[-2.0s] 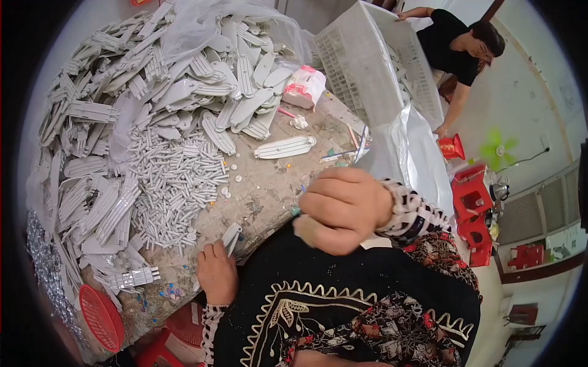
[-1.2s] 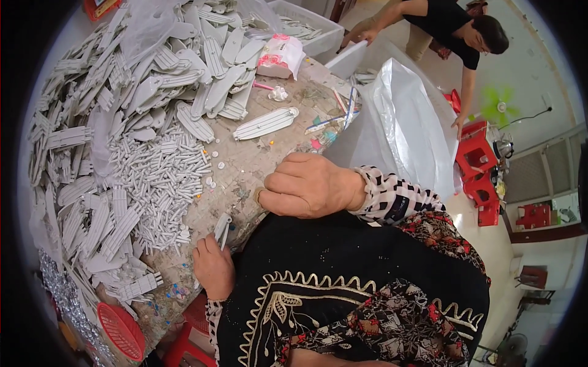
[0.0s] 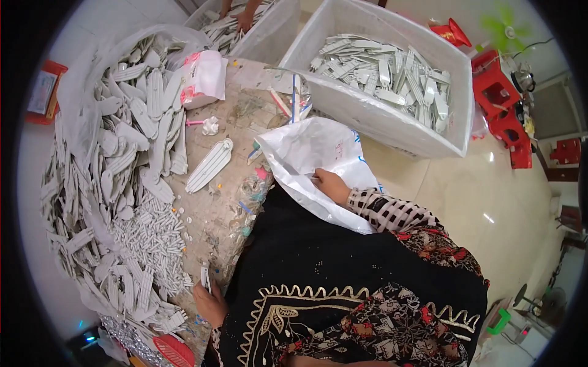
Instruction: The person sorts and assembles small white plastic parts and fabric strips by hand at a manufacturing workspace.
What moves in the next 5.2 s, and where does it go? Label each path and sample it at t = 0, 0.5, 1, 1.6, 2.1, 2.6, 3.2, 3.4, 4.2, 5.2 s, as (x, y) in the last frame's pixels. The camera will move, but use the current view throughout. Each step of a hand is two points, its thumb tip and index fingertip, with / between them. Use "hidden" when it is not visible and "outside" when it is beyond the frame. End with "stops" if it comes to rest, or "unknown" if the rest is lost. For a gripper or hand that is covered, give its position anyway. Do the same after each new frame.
white woven plastic sack: (317, 165) (323, 161) (332, 155) (347, 155) (347, 155) (347, 155) (343, 155) (343, 159) (338, 156) (345, 161)
right hand: (315, 179)/(317, 177) (319, 178)/(321, 175) (333, 175)/(334, 172) (392, 105)/(393, 104) (392, 112)/(393, 110) (402, 113)/(404, 112) (372, 127)/(373, 127) (374, 129)/(374, 128) (366, 139)/(366, 138) (379, 140)/(380, 138)

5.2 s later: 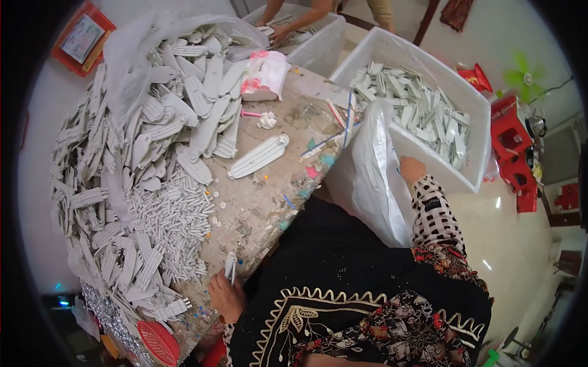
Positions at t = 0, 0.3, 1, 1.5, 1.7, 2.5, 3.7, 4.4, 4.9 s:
white woven plastic sack: (375, 176) (373, 175) (372, 173) (373, 174) (374, 174) (371, 176) (373, 178) (333, 180) (333, 180)
white plastic hinged assembly: (231, 267) (230, 266) (229, 266) (231, 267) (232, 266) (228, 265) (234, 264) (231, 260) (200, 279)
left hand: (234, 280)/(222, 269) (234, 280)/(222, 269) (232, 277)/(220, 268) (235, 280)/(222, 270) (235, 280)/(223, 269) (231, 276)/(220, 269) (237, 278)/(223, 266) (234, 273)/(225, 270) (205, 284)/(207, 281)
right hand: (403, 163)/(404, 162) (401, 160)/(400, 159) (399, 166)/(399, 167) (398, 166)/(398, 166) (399, 166)/(398, 166) (393, 168)/(393, 168) (398, 118)/(396, 114) (253, 219)/(245, 215) (215, 246)/(212, 241)

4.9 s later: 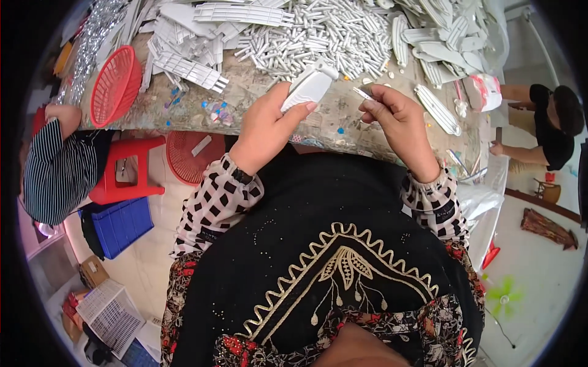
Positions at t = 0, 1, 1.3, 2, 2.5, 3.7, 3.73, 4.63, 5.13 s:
white plastic hinged assembly: (306, 92) (305, 105) (303, 105) (308, 120) (301, 112) (306, 111) (306, 111) (342, 112) (335, 123)
left hand: (312, 103)/(299, 101) (298, 118)/(287, 110) (294, 116)/(289, 109) (303, 130)/(297, 120) (296, 125)/(288, 114) (298, 126)/(288, 116) (298, 126)/(288, 116) (339, 126)/(322, 118) (326, 136)/(319, 124)
right hand: (369, 101)/(364, 92) (339, 100)/(335, 92) (330, 104)/(329, 98) (294, 80)/(302, 86) (295, 71)/(300, 78) (458, 90)/(459, 86) (457, 87)/(458, 84) (407, 99)/(403, 91) (353, 111)/(355, 109)

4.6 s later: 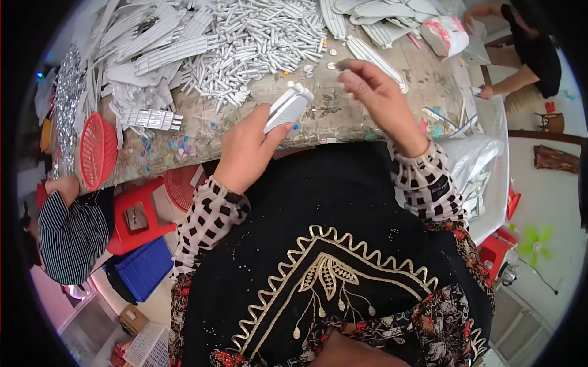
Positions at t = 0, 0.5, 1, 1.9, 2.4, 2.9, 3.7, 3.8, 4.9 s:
white plastic hinged assembly: (286, 110) (288, 123) (287, 117) (312, 123) (300, 82) (354, 98) (526, 101) (538, 111) hidden
small white plastic pin: (300, 90) hidden hidden (322, 100) hidden hidden hidden hidden hidden
left hand: (286, 125)/(269, 123) (283, 138)/(273, 128) (283, 131)/(271, 121) (317, 138)/(311, 128) (296, 71)/(307, 68) (343, 76)/(361, 87) (323, 114)/(324, 112) stops
right hand: (347, 73)/(344, 65) (300, 104)/(304, 101) (300, 93)/(299, 102) (330, 121)/(335, 103) (304, 138)/(299, 116) (358, 139)/(358, 132) (500, 129)/(499, 131) (500, 133)/(499, 133) (389, 130)/(381, 108)

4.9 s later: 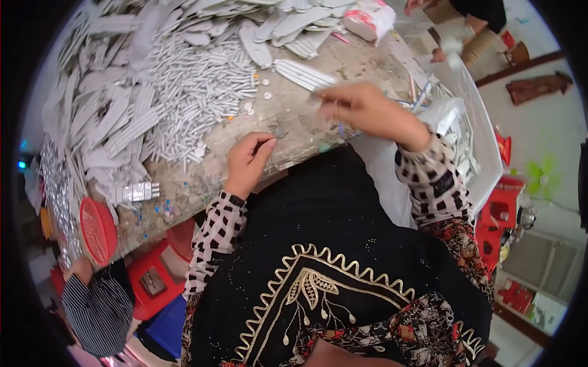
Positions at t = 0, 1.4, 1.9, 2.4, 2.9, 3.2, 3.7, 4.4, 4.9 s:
white oval plastic cover: (305, 76) (209, 162) (234, 136) (212, 132) (228, 135) (242, 141) (228, 147) (226, 145) (215, 145)
white ribbed plastic strip: (136, 192) (136, 192) (136, 187) (207, 165) (217, 165) (213, 168) (216, 170) (217, 167) (199, 147)
left hand: (273, 143)/(272, 140) (196, 156)/(200, 158) (148, 181)/(150, 185) (207, 187)/(211, 166) (193, 138)/(209, 119) (187, 140)/(212, 127) (189, 148)/(202, 121) (190, 138)/(203, 119) (207, 140)/(212, 122)
right hand: (330, 136)/(318, 118) (239, 163)/(213, 144) (247, 153)/(246, 124) (223, 133)/(210, 133) (242, 141)/(223, 134) (253, 158)/(239, 123) (250, 174)/(235, 148) (242, 170)/(221, 129) (236, 174)/(218, 134)

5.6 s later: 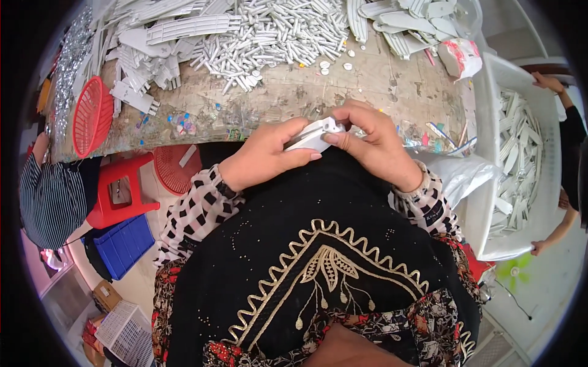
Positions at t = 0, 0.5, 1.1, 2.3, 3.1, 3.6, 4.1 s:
white oval plastic cover: (312, 139) (306, 140) (302, 142) (290, 127) (281, 106) (287, 101) (288, 101)
white ribbed plastic strip: (306, 131) (301, 132) (298, 132) (285, 118) (277, 98) (284, 95) (285, 95)
left hand: (316, 156)/(313, 139) (306, 159)/(303, 145) (300, 161)/(299, 142) (293, 144)/(286, 130) (276, 122)/(263, 116) (274, 119)/(266, 108) (274, 119)/(266, 108)
right hand: (329, 139)/(328, 122) (319, 143)/(321, 121) (318, 140)/(323, 123) (306, 122)/(303, 110) (335, 55)/(337, 49) (308, 83)/(310, 73) (304, 81)/(307, 74)

